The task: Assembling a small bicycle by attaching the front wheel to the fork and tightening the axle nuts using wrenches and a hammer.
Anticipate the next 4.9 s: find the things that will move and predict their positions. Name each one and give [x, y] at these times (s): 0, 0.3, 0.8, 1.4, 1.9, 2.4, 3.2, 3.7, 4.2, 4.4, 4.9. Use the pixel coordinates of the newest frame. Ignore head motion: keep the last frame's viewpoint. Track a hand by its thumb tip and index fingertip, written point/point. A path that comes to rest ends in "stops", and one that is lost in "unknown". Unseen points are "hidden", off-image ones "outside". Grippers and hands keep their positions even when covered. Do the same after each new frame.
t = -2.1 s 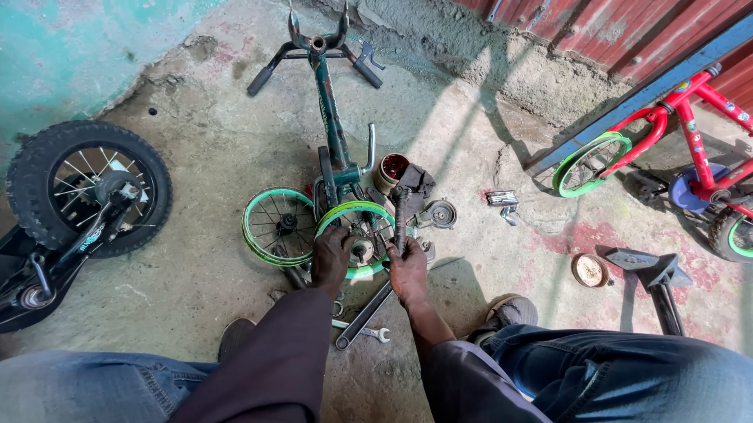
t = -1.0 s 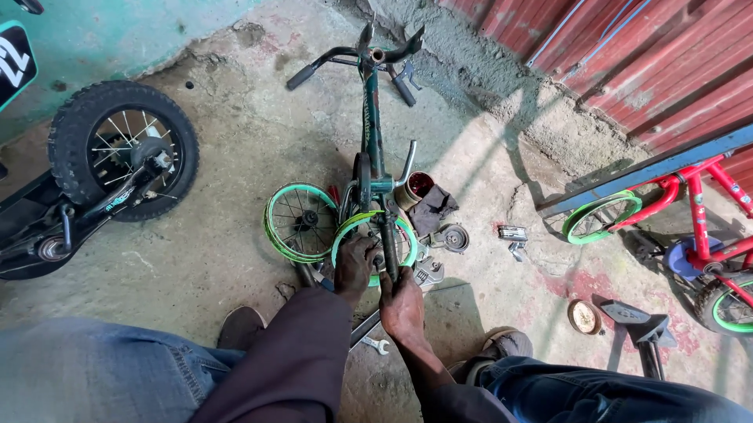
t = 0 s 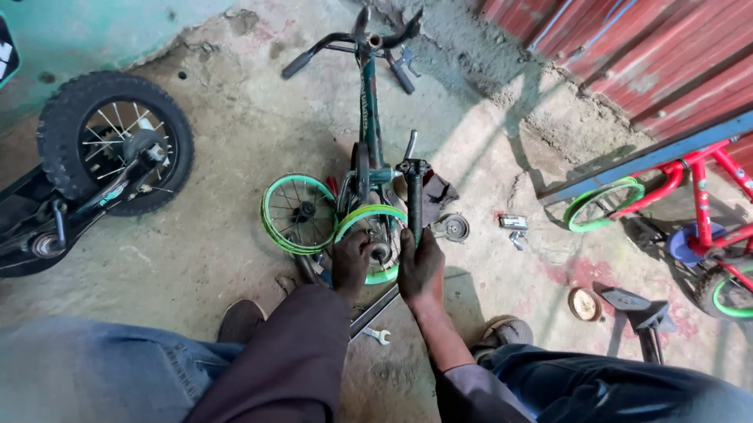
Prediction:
black metal post used as a hammer: [414, 202] [427, 214] [378, 233] [428, 223] [432, 232] stops
left hand: [377, 243]/[368, 244] [376, 240]/[368, 240] [371, 241]/[364, 238] [352, 230]/[343, 239] [360, 220]/[353, 226] [350, 220]/[346, 224] [345, 218]/[345, 222] [353, 216]/[349, 223] [375, 229]/[366, 231] [381, 229]/[380, 227] [381, 233]/[377, 227]
right hand: [410, 228]/[408, 248] [418, 237]/[412, 254] [378, 263]/[384, 276] [417, 245]/[416, 259] [419, 241]/[413, 251] [419, 243]/[411, 248] [416, 241]/[405, 249] [416, 235]/[405, 246] [420, 239]/[410, 248] stops

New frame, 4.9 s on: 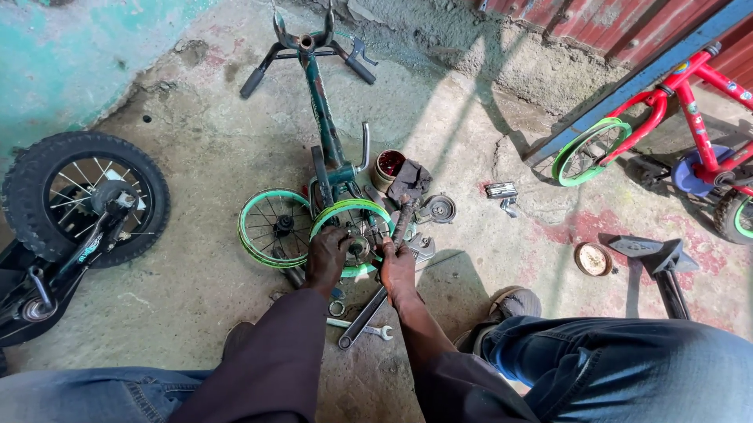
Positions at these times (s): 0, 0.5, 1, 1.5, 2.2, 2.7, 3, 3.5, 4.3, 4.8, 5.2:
green spoked wheel rim with drum hub: [352, 237] [350, 236] [346, 240] [345, 239] [351, 239] [370, 251] [381, 242] [422, 161] [347, 153] [391, 150] [441, 146]
black metal post used as a hammer: [402, 224] [364, 229] [358, 205] [380, 198] [418, 246] [417, 261] [416, 273] [409, 335] stops
thin metal punch: hidden hidden hidden hidden [291, 234] [294, 222] [297, 209] [306, 171] [268, 163] [246, 158] [354, 181]
left hand: [350, 237]/[346, 232] [350, 236]/[345, 228] [354, 237]/[348, 234] [349, 235]/[347, 233] [300, 238]/[295, 235] [343, 237]/[329, 238] [359, 239]/[337, 233] [352, 145]/[338, 171] [226, 154]/[271, 165] [254, 145]/[291, 156] [414, 185]/[367, 134]
right hand: [390, 239]/[385, 247] [351, 255]/[362, 264] [345, 233]/[350, 244] [372, 223]/[378, 229] [403, 261]/[405, 269] [406, 271]/[417, 282] [368, 255]/[399, 240] [388, 151]/[442, 136] [404, 167]/[422, 96] [439, 88]/[450, 125] [446, 115]/[471, 134]

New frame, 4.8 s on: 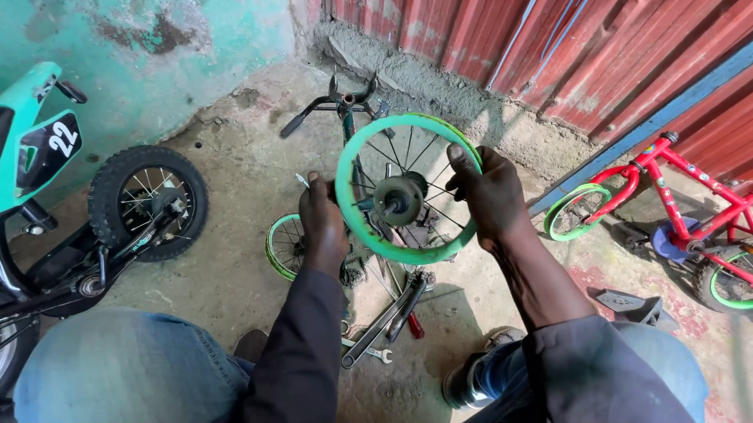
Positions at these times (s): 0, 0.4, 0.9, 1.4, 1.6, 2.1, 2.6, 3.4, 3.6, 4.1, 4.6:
green spoked wheel rim with drum hub: [409, 188] [449, 187] [448, 188] [437, 190] [439, 188] [442, 187] [436, 174] [435, 172] [436, 173] [375, 226] [344, 234]
thin metal punch: [302, 181] [382, 203] hidden hidden hidden hidden [329, 185] [326, 200] [328, 199] hidden hidden
left hand: [310, 172]/[335, 183] [427, 207]/[394, 172] [412, 200]/[409, 189] [392, 196]/[391, 218] [388, 191]/[398, 220] [402, 194]/[400, 207] [334, 166]/[328, 162] [343, 169]/[362, 163] [348, 164]/[372, 169] [338, 208]/[361, 184] [314, 205]/[329, 174]
right hand: [449, 144]/[455, 170] [453, 162]/[469, 176] [457, 166]/[472, 175] [444, 172]/[460, 181] [442, 176]/[458, 185] [449, 170]/[462, 179] [532, 131]/[512, 168] [532, 127]/[508, 166] [534, 129]/[508, 168] [512, 192]/[443, 221] [410, 235]/[408, 201]

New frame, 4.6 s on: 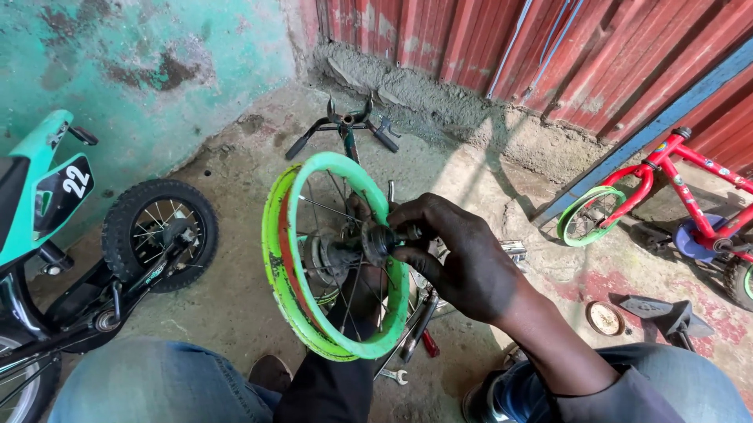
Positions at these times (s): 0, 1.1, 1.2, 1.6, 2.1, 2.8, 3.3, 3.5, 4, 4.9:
green spoked wheel rim with drum hub: [338, 256] [345, 260] [355, 254] [356, 245] [402, 230] [417, 240] [411, 205] [422, 214] [419, 224] [420, 192]
left hand: [307, 229]/[320, 197] [351, 239]/[370, 202] [354, 240]/[371, 203] [316, 211]/[358, 199] [339, 193]/[371, 210] [328, 179]/[366, 188] [324, 184]/[343, 196] [344, 185]/[357, 199] [345, 210]/[362, 226] [378, 204]/[380, 211]
right hand: [397, 259]/[393, 225] [410, 262]/[419, 263] [419, 232]/[425, 276] [409, 248]/[413, 250] [428, 216]/[420, 248] [469, 171]/[433, 201] [481, 162]/[462, 168] [471, 173]/[471, 183] [431, 199]/[446, 199] [421, 161]/[424, 157]

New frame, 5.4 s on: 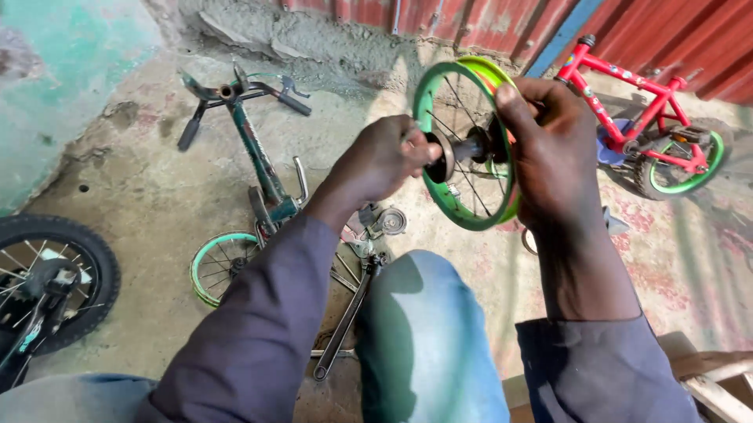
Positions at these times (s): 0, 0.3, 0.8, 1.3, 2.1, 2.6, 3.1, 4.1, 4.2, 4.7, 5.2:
green spoked wheel rim with drum hub: [468, 143] [535, 186] [616, 266] [647, 405] outside hidden hidden hidden hidden hidden hidden
left hand: [434, 152]/[420, 158] [497, 182]/[479, 193] [586, 266]/[575, 268] [611, 397]/[589, 393] outside outside [579, 396]/[566, 401] [264, 163]/[277, 183] [280, 194]/[289, 203] [252, 259]/[266, 260] [307, 246]/[313, 238]
right hand: [506, 94]/[501, 95] [598, 146]/[586, 144] [668, 249]/[656, 238] [684, 392]/[692, 376] outside unknown

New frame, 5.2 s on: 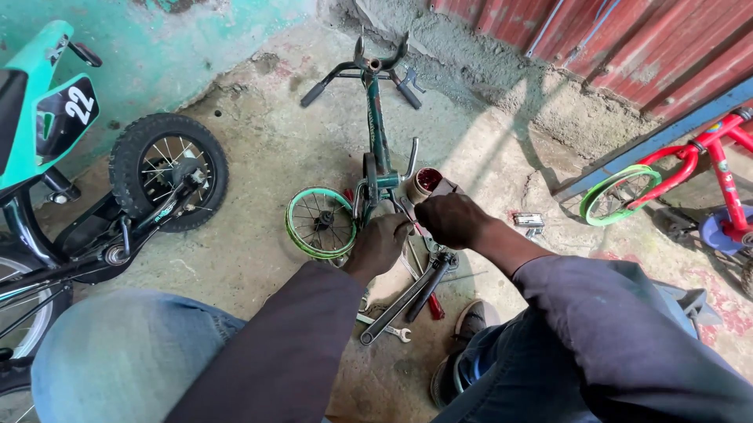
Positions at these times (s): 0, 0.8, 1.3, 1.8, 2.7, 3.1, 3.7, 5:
left hand: [405, 227]/[410, 222] [369, 287]/[361, 292] [389, 282]/[382, 293] [401, 308]/[397, 313] [360, 186]/[354, 188] [388, 192]/[369, 199] [403, 158]/[396, 161] [345, 154]/[336, 166]
right hand: [421, 221]/[426, 223] [446, 214]/[449, 211] [450, 218]/[455, 209] [460, 206]/[460, 206] [460, 212]/[459, 208] [439, 194]/[436, 194] [427, 193]/[425, 188] [469, 188]/[470, 200]

